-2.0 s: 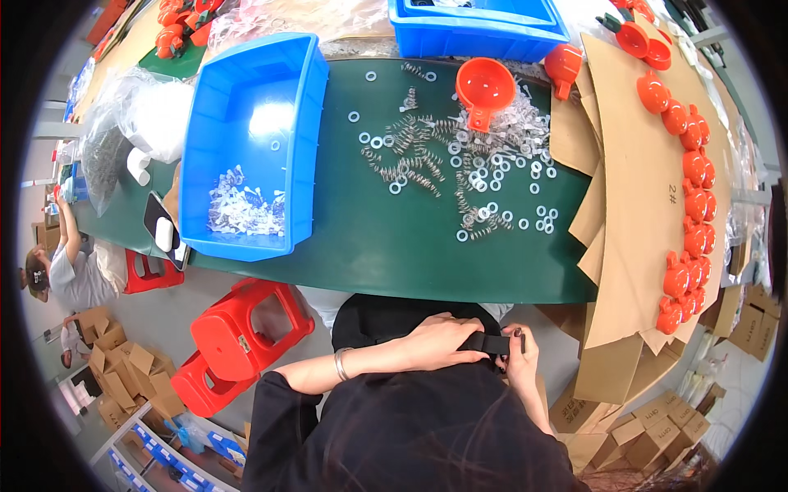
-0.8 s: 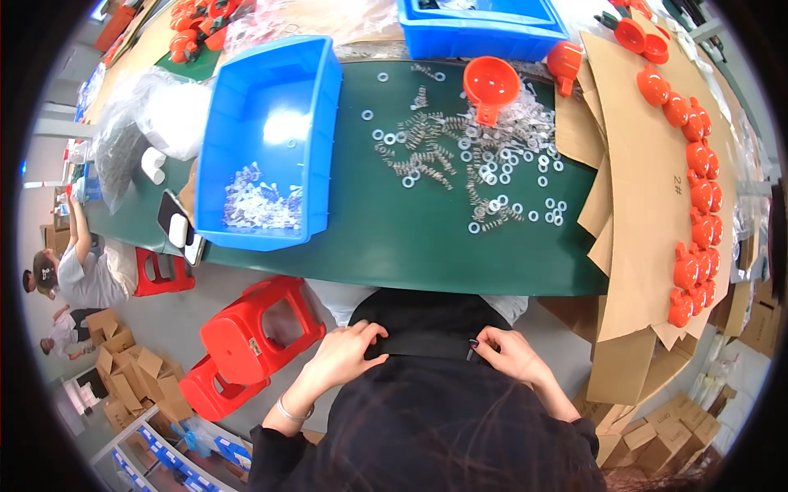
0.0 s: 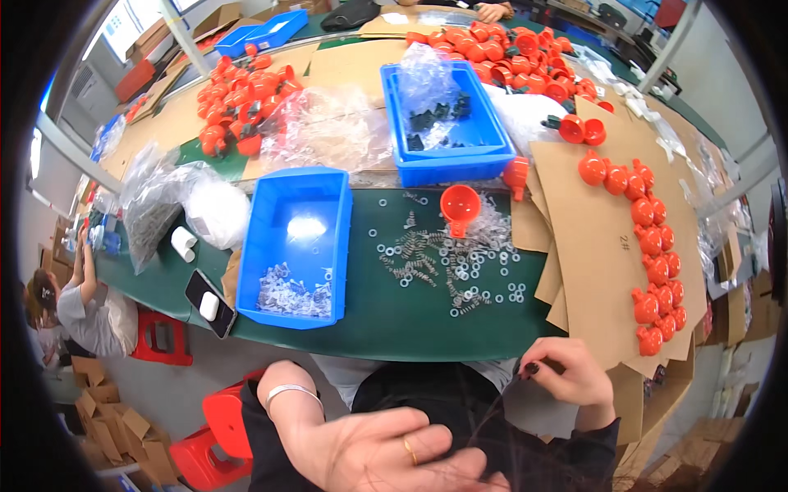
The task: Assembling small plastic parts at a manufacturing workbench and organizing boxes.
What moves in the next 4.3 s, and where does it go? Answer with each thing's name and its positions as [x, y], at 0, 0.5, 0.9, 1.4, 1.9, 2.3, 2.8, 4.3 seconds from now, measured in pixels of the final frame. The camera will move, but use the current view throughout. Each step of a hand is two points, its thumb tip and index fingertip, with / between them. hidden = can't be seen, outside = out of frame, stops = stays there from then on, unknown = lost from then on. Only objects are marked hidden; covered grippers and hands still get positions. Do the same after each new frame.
red plastic cup with spout: [459, 205] [459, 205] [459, 205] [459, 205] [459, 205] [469, 198] [457, 249] [435, 255]
left hand: [472, 469]/[475, 459] [407, 469]/[385, 460] outside [460, 465]/[451, 478] outside [448, 298]/[426, 245] [461, 268]/[448, 226] [436, 265]/[440, 232]
right hand: [530, 373]/[524, 369] [527, 310]/[533, 287] [757, 295]/[772, 283] [727, 336]/[742, 327] [583, 203]/[589, 174] [484, 223]/[476, 213] [473, 259]/[465, 249] [491, 255]/[500, 253]

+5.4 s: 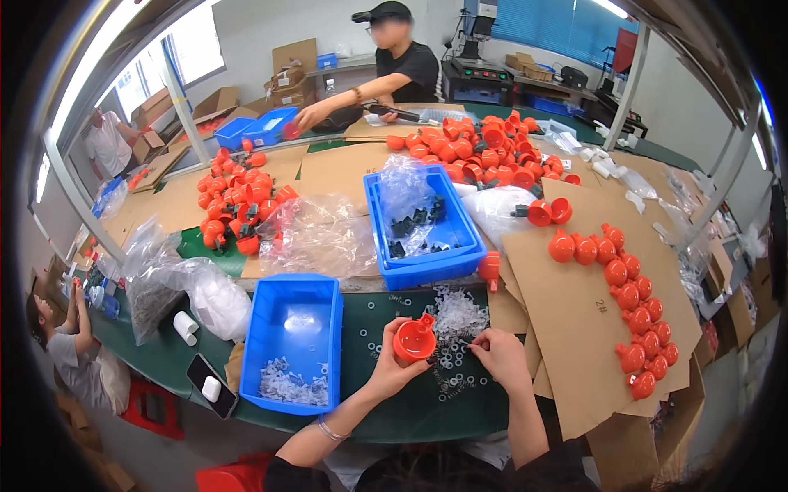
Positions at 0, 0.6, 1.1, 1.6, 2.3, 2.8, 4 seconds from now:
red plastic cup with spout: [415, 341] [417, 347] [418, 349] [423, 353] [423, 356] [425, 357] [429, 361]
small metal spring: hidden hidden [475, 344] [454, 328] [453, 334] [452, 336] hidden
left hand: [431, 363]/[411, 319] [431, 365]/[416, 326] [434, 367]/[415, 324] [436, 366]/[419, 333] [437, 369]/[419, 335] [437, 371]/[421, 336] [441, 376]/[425, 340]
right hand: [474, 346]/[481, 346] [476, 353]/[483, 347] [474, 348]/[477, 343] [466, 327]/[464, 324] [457, 338]/[458, 334] [457, 343]/[456, 337] [460, 346]/[458, 338]

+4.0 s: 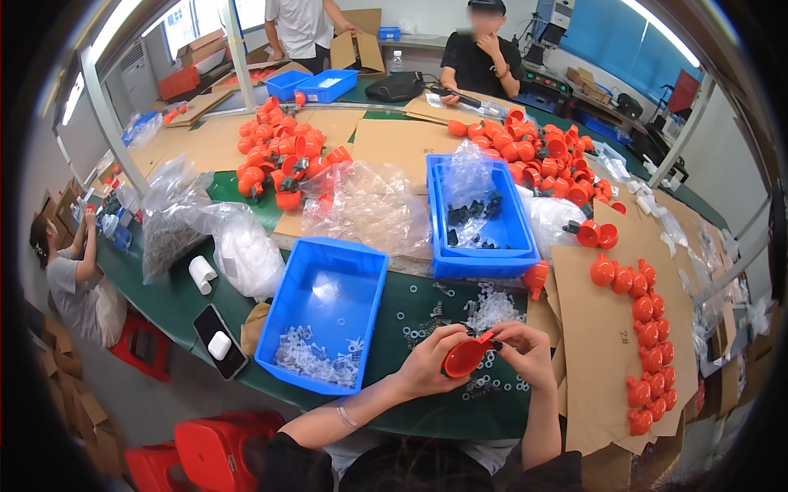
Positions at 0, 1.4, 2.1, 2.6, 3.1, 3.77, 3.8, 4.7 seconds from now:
red plastic cup with spout: [465, 357] [462, 351] [447, 338] [445, 342] [443, 339] [452, 338] [451, 338] [456, 345]
small clear plastic pin: hidden hidden hidden hidden [495, 318] [475, 332] [475, 332] hidden
left hand: [469, 374]/[467, 335] [464, 368]/[462, 334] [465, 355]/[452, 317] [462, 359]/[450, 321] [459, 357]/[446, 319] [464, 354]/[448, 315] [464, 355]/[448, 316] [467, 366]/[459, 323]
right hand: [497, 347]/[497, 339] [488, 347]/[482, 330] [499, 327]/[498, 319] [486, 343]/[477, 326] [501, 325]/[500, 315] [488, 340]/[484, 329] [488, 341]/[483, 330] [486, 355]/[469, 343]

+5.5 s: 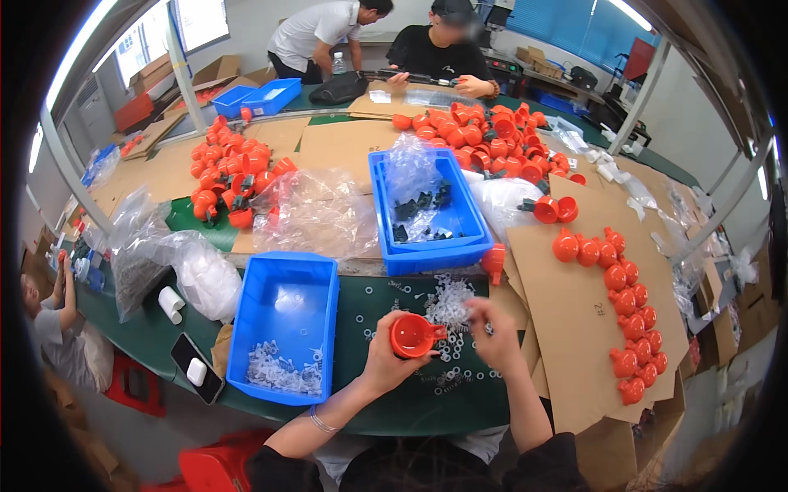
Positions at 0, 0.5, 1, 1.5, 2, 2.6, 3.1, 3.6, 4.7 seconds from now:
dark green plastic clip: hidden hidden hidden [463, 212] hidden hidden [450, 333] stops
left hand: [434, 356]/[410, 316] [425, 343]/[399, 307] [434, 365]/[412, 325] [439, 362]/[422, 320] [436, 353]/[415, 309] [437, 348]/[421, 308] [428, 355]/[408, 316] stops
right hand: [476, 316]/[472, 304] [498, 256]/[505, 243] [429, 209]/[423, 195] [464, 222]/[481, 205] [463, 301]/[462, 299] [463, 314]/[459, 295] [455, 345]/[445, 320] stops

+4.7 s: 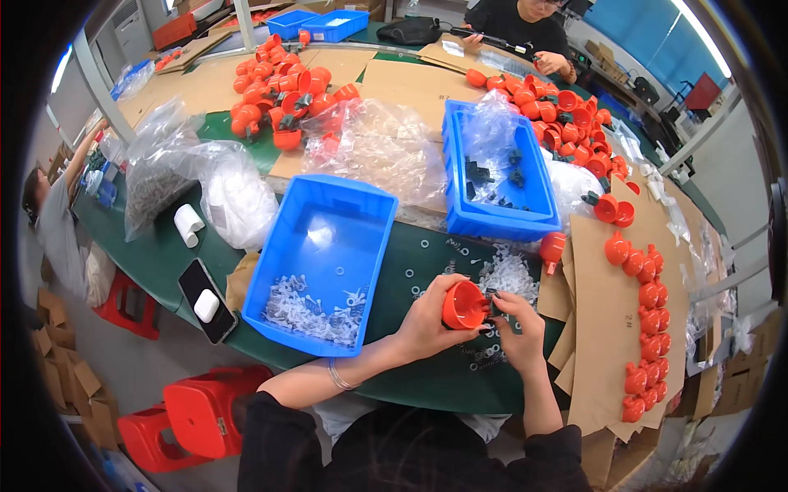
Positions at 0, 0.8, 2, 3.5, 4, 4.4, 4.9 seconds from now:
red plastic cup with spout: [465, 306] [475, 322] [476, 283] [478, 265] [424, 247] [360, 145] [314, 73]
left hand: [479, 330]/[466, 280] [485, 346]/[479, 292] [490, 298]/[482, 263] [500, 274]/[483, 249] [438, 254]/[418, 217] [513, 203]/[511, 160] [382, 109]/[374, 69]
right hand: [497, 317]/[497, 299] [502, 327]/[499, 310] [497, 304]/[504, 283] unknown

